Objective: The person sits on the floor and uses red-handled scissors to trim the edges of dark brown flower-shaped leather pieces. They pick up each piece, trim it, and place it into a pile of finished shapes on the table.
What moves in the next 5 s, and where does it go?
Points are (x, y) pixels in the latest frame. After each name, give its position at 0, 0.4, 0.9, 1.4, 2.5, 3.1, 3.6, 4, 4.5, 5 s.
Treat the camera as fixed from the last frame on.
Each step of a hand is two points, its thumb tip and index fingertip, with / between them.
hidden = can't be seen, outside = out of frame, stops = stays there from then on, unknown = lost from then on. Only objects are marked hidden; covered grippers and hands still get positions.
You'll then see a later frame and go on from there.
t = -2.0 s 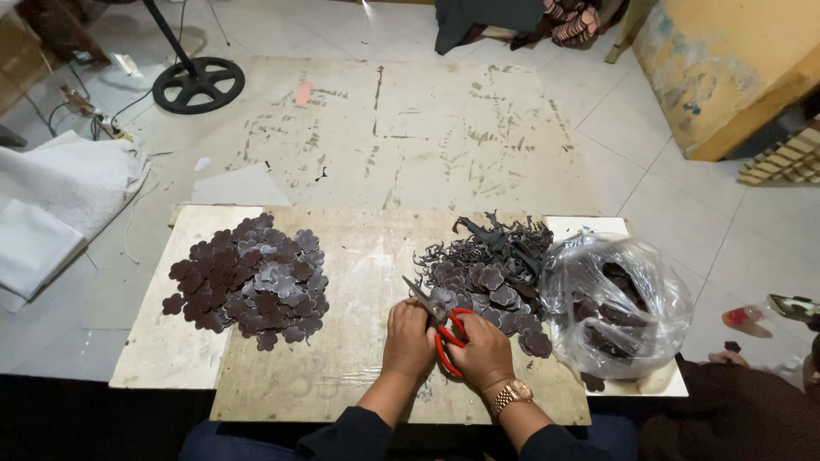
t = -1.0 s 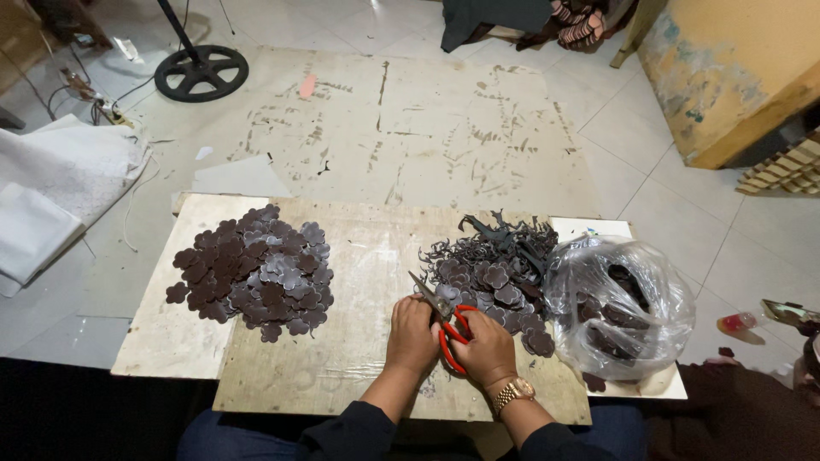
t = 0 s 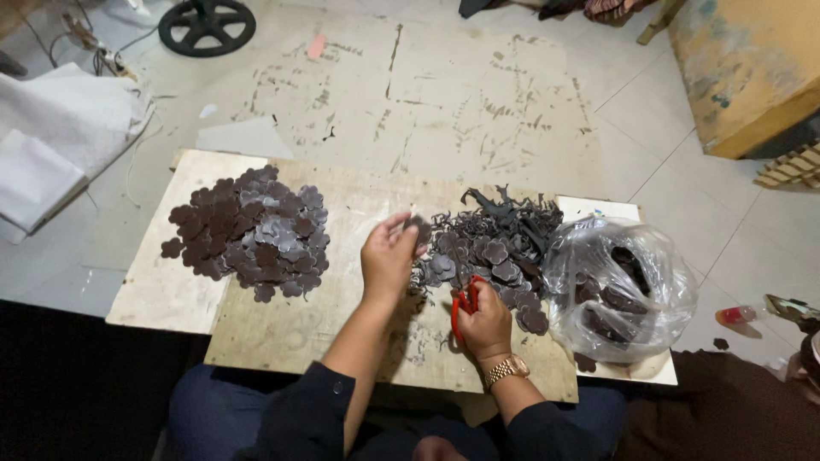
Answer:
red-handled scissors: (464, 295) (463, 292) (490, 277) (477, 311) (471, 313) (470, 313) (473, 312) (475, 311) (481, 315) (480, 317)
dark brown leather flower piece: (418, 230) (450, 215) (454, 236) (462, 248) (448, 249) (452, 250) (446, 246) (454, 242) (460, 245) (461, 246)
left hand: (414, 228)/(410, 215) (432, 214)/(443, 190) (439, 232)/(441, 226) (448, 242)/(441, 230) (455, 252)/(426, 228) (458, 253)/(431, 234) (451, 252)/(424, 227) (451, 249)/(442, 228) (458, 258)/(458, 270) (458, 259)/(457, 271)
right hand: (453, 298)/(471, 287) (453, 297)/(469, 289) (464, 284)/(473, 281) (461, 345)/(446, 301) (468, 339)/(437, 307) (478, 334)/(437, 328) (479, 333)/(451, 336) (479, 330)/(455, 336) (489, 334)/(449, 323) (489, 333)/(456, 335)

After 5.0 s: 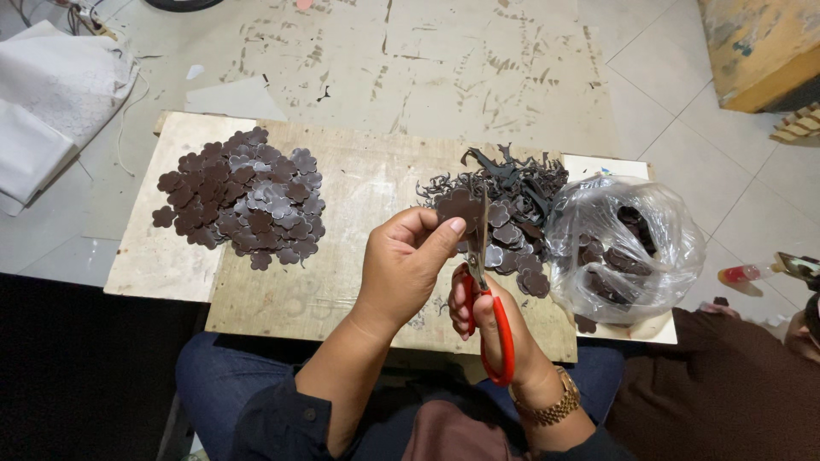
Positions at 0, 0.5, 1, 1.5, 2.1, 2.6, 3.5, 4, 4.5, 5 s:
dark brown leather flower piece: (460, 210) (455, 211) (458, 214) (456, 212) (450, 212) (452, 214) (449, 226) (448, 226) (453, 234) (447, 232)
left hand: (457, 224)/(456, 236) (451, 223)/(452, 232) (453, 228)/(455, 235) (450, 224)/(455, 233) (444, 219)/(451, 230) (447, 224)/(450, 233) (449, 229)/(448, 226) (447, 231)/(447, 229) (453, 240)/(454, 242) (451, 234)/(453, 236)
right hand: (489, 299)/(456, 301) (483, 298)/(458, 308) (488, 300)/(450, 297) (489, 305)/(445, 301) (479, 298)/(451, 307) (483, 298)/(448, 302) (484, 305)/(443, 308) (484, 305)/(444, 309) (497, 310)/(446, 316) (488, 303)/(453, 316)

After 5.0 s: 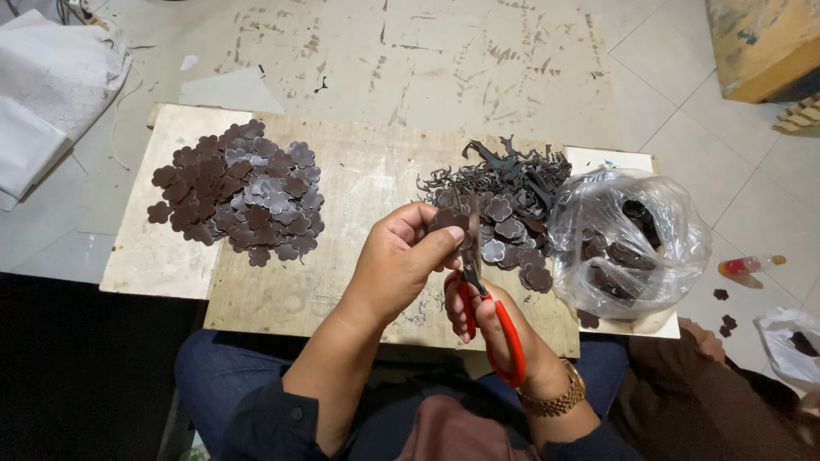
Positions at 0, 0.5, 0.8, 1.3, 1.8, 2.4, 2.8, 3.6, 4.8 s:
dark brown leather flower piece: (450, 228) (459, 234) (458, 233) (449, 230) (443, 226) (432, 215) (435, 220) (431, 215) (438, 219)
left hand: (454, 230)/(456, 232) (462, 234)/(461, 242) (463, 234)/(459, 242) (453, 231)/(449, 239) (443, 224)/(444, 231) (429, 219)/(432, 220) (435, 218)/(434, 232) (431, 219)/(433, 217) (443, 226)/(439, 223)
right hand: (492, 301)/(456, 314) (487, 299)/(453, 309) (480, 296)/(450, 306) (479, 293)/(457, 312) (475, 295)/(458, 316) (468, 296)/(450, 311) (471, 295)/(444, 305) (468, 292)/(450, 305) (466, 299)/(445, 310)

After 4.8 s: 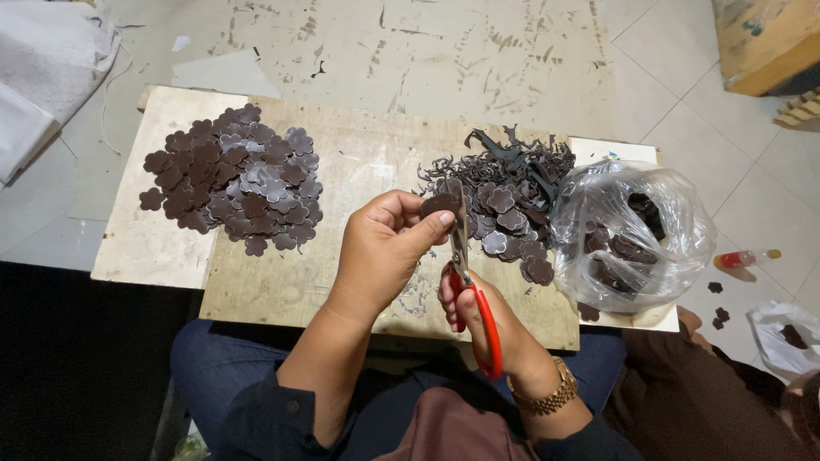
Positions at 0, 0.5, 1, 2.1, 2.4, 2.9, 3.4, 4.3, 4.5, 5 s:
dark brown leather flower piece: (439, 210) (436, 209) (440, 211) (444, 222) (448, 224) (450, 223) (462, 220) (461, 220) (454, 219) (445, 218)
left hand: (444, 217)/(440, 214) (440, 214)/(436, 212) (443, 216)/(440, 214) (446, 226)/(446, 224) (451, 224)/(451, 224) (453, 223)/(452, 225) (460, 223)/(460, 226) (460, 219)/(458, 225) (453, 217)/(453, 220) (444, 214)/(446, 217)
right hand: (467, 292)/(445, 303) (468, 290)/(450, 306) (472, 296)/(449, 304) (478, 310)/(441, 301) (481, 304)/(447, 304) (482, 298)/(451, 301) (479, 282)/(448, 288) (483, 282)/(453, 293) (478, 284)/(455, 298) (472, 286)/(454, 303)

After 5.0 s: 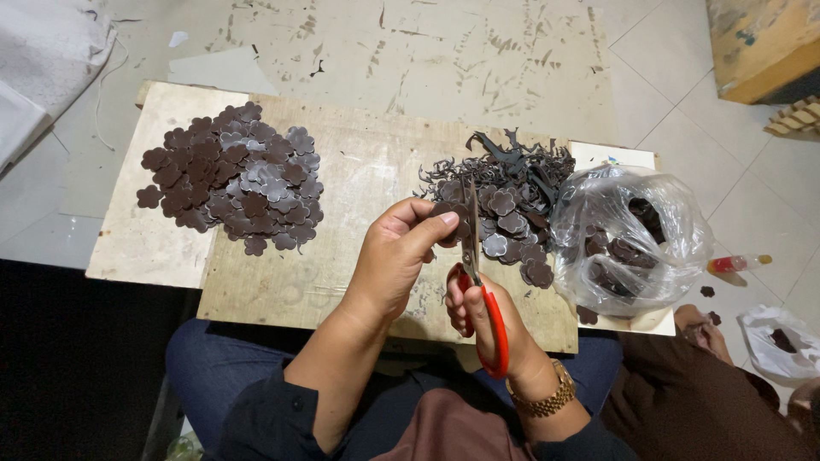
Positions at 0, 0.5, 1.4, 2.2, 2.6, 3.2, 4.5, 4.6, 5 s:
dark brown leather flower piece: (448, 222) (436, 215) (429, 209) (434, 211) (430, 208) (435, 214) stops
left hand: (447, 217)/(449, 220) (440, 212)/(440, 215) (438, 210)/(435, 208) (444, 217)/(438, 214) (436, 213)/(432, 203) (443, 223)/(435, 210) (446, 231)/(451, 235) (445, 232)/(448, 236) (442, 231)/(442, 239)

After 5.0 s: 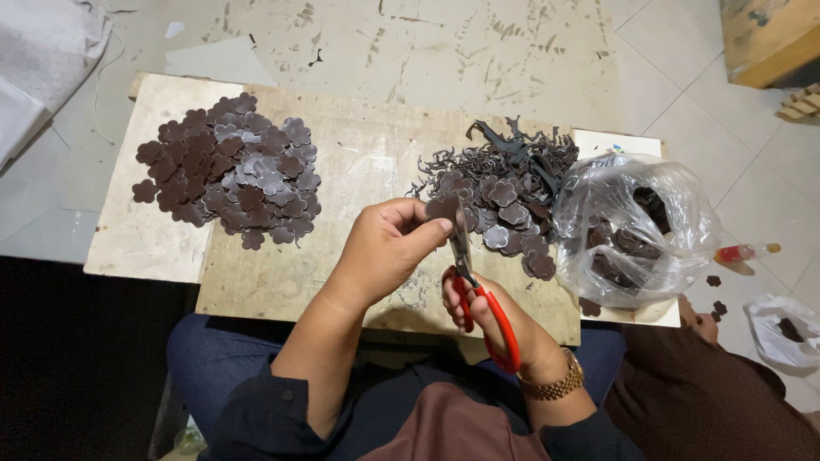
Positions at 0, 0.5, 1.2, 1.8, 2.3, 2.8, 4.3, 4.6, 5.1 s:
dark brown leather flower piece: (442, 210) (448, 218) (447, 217) (460, 231) (461, 229) (448, 222) (450, 212) stops
left hand: (444, 225)/(444, 233) (451, 229)/(451, 229) (452, 220)/(454, 218) (464, 233)/(462, 241) (465, 233)/(462, 237) (448, 222)/(452, 224) (457, 220)/(451, 220) (453, 219)/(449, 220) (449, 220)/(444, 221)

